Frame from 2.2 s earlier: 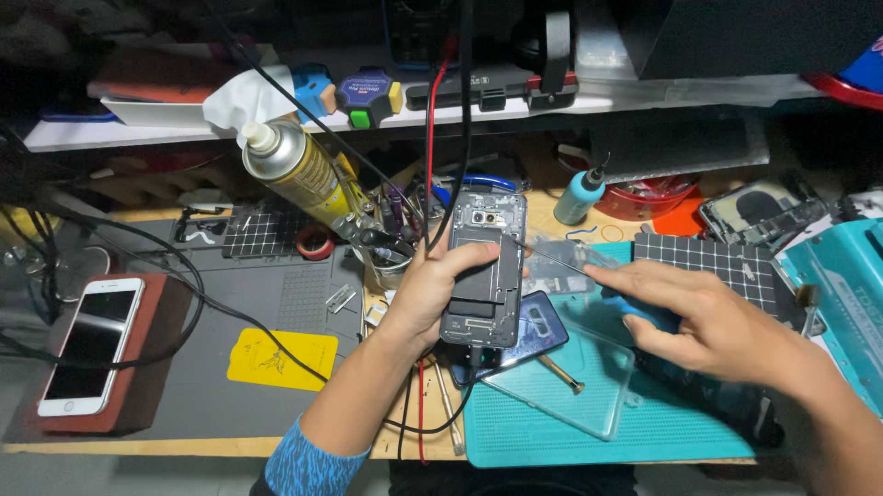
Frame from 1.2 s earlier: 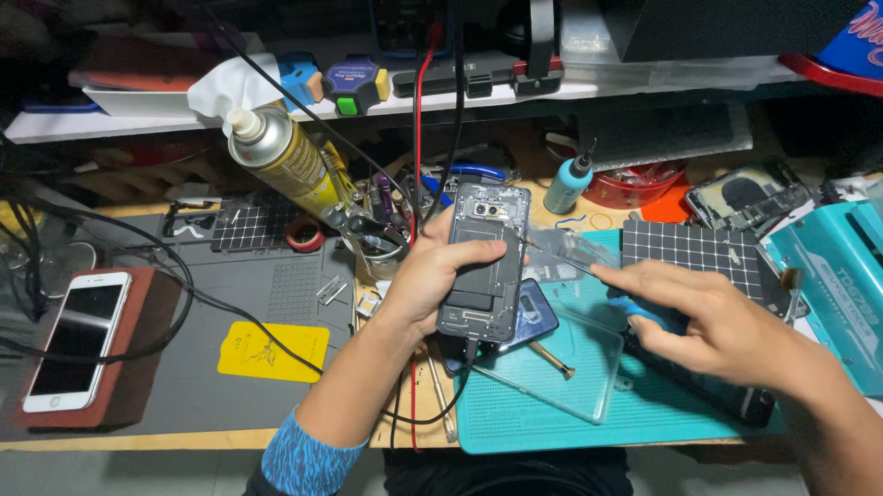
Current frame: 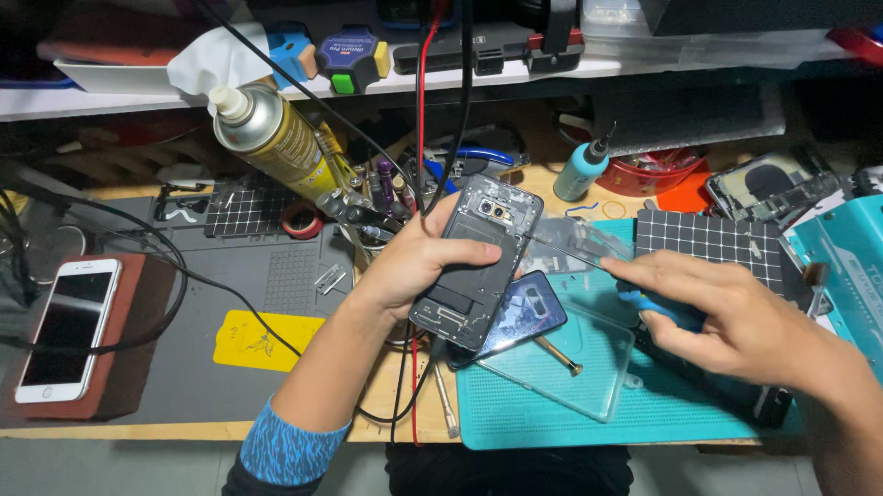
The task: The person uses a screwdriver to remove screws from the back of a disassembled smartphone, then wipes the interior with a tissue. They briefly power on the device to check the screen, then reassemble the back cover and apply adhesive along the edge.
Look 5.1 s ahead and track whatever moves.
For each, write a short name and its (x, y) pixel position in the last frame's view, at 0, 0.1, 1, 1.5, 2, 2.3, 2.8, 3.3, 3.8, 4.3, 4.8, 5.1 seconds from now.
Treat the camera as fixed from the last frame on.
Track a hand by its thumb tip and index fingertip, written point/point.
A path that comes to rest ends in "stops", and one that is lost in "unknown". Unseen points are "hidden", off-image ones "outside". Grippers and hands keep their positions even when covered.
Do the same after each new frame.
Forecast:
blue electric screwdriver-style tool: (654, 304) (653, 305) (652, 305) (653, 308) (651, 309) (650, 312) (649, 319) (648, 323) (646, 326) stops
left hand: (493, 254)/(504, 205) (493, 253)/(506, 205) (492, 248)/(506, 206) (493, 251)/(506, 207) (493, 247)/(506, 204) (492, 246)/(505, 207) (491, 245)/(507, 203) (491, 244)/(506, 204) (493, 242)/(507, 204) (491, 240)/(507, 199) stops
right hand: (646, 325)/(605, 262) (646, 328)/(605, 264) (644, 326)/(602, 264) (646, 327)/(604, 266) (642, 329)/(596, 267) (643, 332)/(597, 271) (645, 336)/(599, 281) (644, 344)/(597, 288) (643, 347)/(595, 292) (644, 349)/(593, 293) (639, 354)/(584, 295) (638, 353)/(587, 298)

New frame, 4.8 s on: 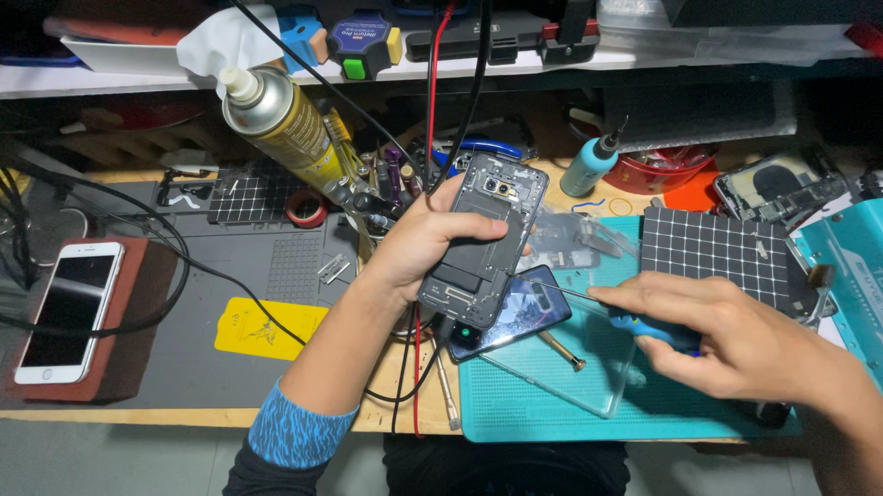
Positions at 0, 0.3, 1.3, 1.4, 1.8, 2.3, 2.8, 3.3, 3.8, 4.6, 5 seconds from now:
blue electric screwdriver-style tool: (647, 328) (648, 329) (643, 347) (640, 349) (636, 360) (648, 348) (650, 349) (650, 355) (648, 363) (651, 351) (639, 349)
left hand: (498, 229)/(512, 190) (500, 228)/(513, 188) (503, 225)/(516, 184) (502, 224)/(515, 184) (502, 219)/(512, 178) (507, 218)/(513, 174) (502, 215)/(509, 176) (504, 222)/(516, 179) (506, 221)/(516, 179) (505, 219)/(508, 176) (508, 215)/(509, 161)
right hand: (641, 352)/(588, 291) (641, 351)/(591, 295) (644, 363)/(586, 313) (639, 367)/(581, 319) (634, 377)/(574, 329) (646, 364)/(589, 316) (646, 366)/(591, 316) (651, 374)/(590, 326) (646, 379)/(586, 328) (651, 368)/(591, 315) (643, 368)/(581, 315)

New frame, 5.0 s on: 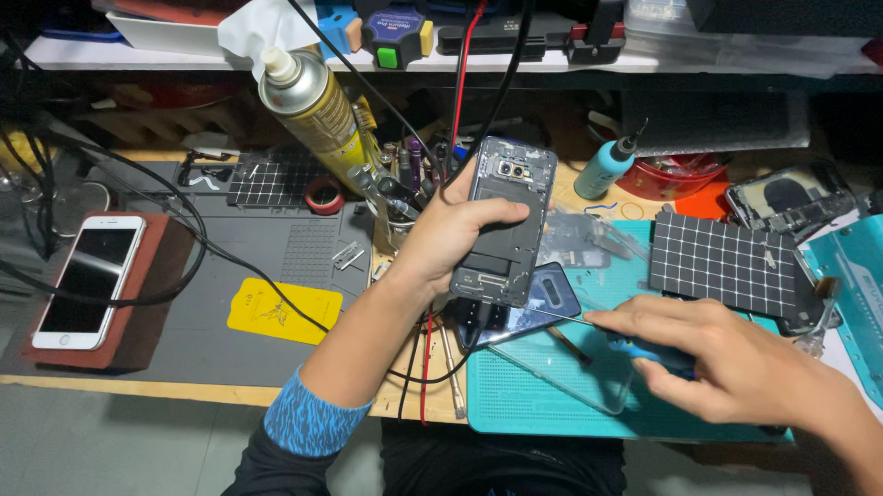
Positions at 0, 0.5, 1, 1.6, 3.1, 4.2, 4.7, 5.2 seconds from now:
black smartphone with exposed internals: (504, 222) (518, 235) (525, 257) (506, 269) (499, 254) stops
blue electric screwdriver-style tool: (644, 351) (615, 351) (688, 293) (670, 275) (609, 297) stops
left hand: (522, 211)/(526, 160) (529, 187)/(550, 194) (505, 192)/(575, 221) (529, 256)/(553, 230) (504, 247)/(529, 206) (505, 246)/(535, 211) (508, 239)/(535, 202) (509, 246)/(539, 209)
right hand: (648, 370)/(588, 315) (613, 367)/(558, 316) (680, 312)/(669, 237) (654, 298)/(649, 207) (598, 308)/(579, 240) stops

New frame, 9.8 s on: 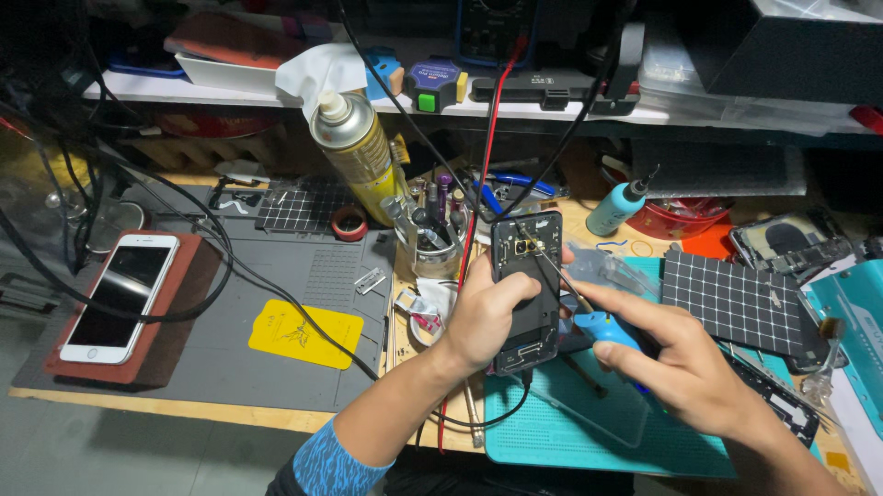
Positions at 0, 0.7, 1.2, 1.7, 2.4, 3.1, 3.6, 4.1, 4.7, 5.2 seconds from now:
right hand: (602, 351)/(577, 285) (612, 349)/(591, 282) (609, 348)/(588, 279) (609, 348)/(590, 280) (611, 349)/(590, 281) (617, 344)/(597, 277) (613, 343)/(594, 276) (612, 343)/(591, 277) (606, 347)/(584, 280) (601, 347)/(580, 283)

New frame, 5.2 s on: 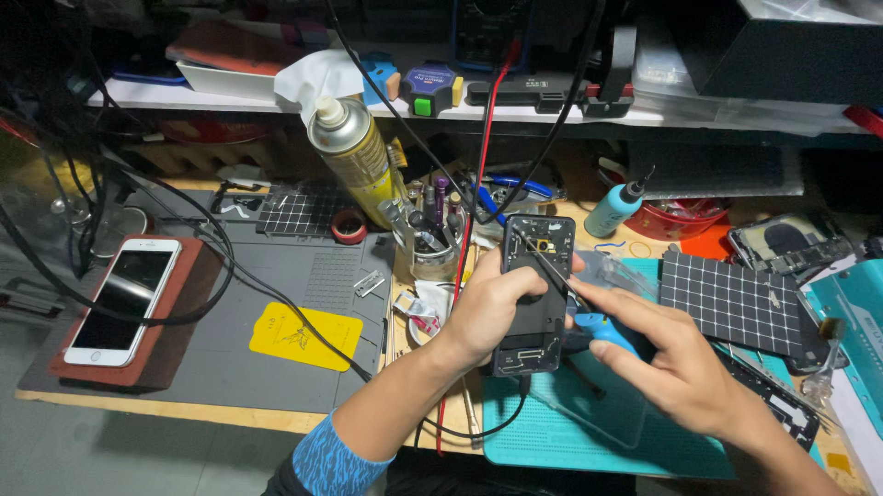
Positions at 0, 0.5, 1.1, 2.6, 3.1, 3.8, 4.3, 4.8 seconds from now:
blue electric screwdriver-style tool: (608, 336) (612, 334) (613, 335) (612, 335) (623, 330) (618, 332) (627, 337) (663, 320)
right hand: (599, 348)/(578, 284) (603, 347)/(580, 280) (603, 347)/(581, 281) (601, 347)/(581, 279) (611, 342)/(593, 278) (608, 345)/(590, 282) (614, 349)/(600, 285) (647, 335)/(645, 259)

